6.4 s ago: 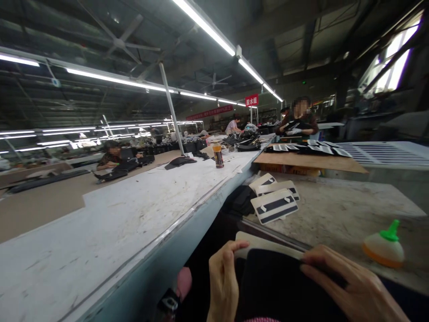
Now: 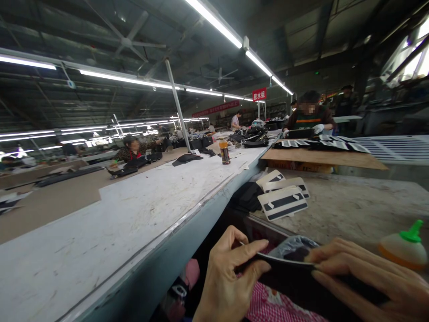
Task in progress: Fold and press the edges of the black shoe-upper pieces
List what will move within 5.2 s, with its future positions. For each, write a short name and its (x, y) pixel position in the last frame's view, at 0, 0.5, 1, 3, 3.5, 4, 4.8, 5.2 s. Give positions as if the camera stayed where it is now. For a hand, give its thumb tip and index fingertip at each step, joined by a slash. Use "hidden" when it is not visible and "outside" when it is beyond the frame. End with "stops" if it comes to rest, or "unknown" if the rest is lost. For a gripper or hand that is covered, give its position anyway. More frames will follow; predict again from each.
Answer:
beige panel with black stripes: (285, 260) (291, 262) (290, 260) (254, 215) (284, 215) (313, 237) (316, 238) (317, 233)
black shoe-upper piece: (298, 286) (302, 289) (303, 289) (256, 263) (299, 255) (320, 272) (317, 276) (318, 258)
left hand: (263, 258)/(269, 243) (273, 259)/(275, 264) (264, 257)/(271, 254) (231, 229)/(234, 236) (236, 245)/(246, 248) (260, 276)/(262, 282) (264, 274)/(277, 272) (252, 257)/(269, 254)

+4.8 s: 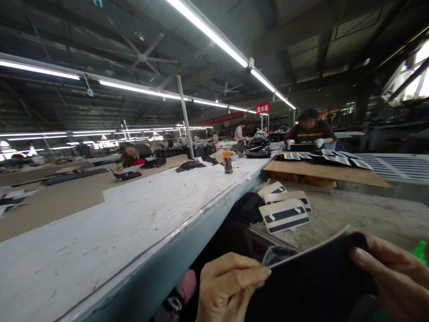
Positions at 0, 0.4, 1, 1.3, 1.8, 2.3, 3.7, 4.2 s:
beige panel with black stripes: (312, 248) (313, 244) (317, 253) (311, 247) (309, 250) (313, 250) (305, 268) (306, 272)
black shoe-upper piece: (312, 284) (314, 268) (332, 288) (328, 289) (328, 289) (332, 292) (324, 302) (323, 305)
left hand: (262, 280)/(274, 277) (251, 264)/(267, 260) (296, 296)/(295, 273) (313, 314)/(306, 277) (292, 280)/(292, 250) (306, 290)/(304, 258) unknown
right hand: (345, 244)/(339, 241) (347, 265)/(351, 243) (346, 262)/(342, 260) (328, 249)/(318, 252) (337, 266)/(336, 271) (322, 266)/(326, 274) (325, 272)/(329, 289) (323, 271)/(332, 287)

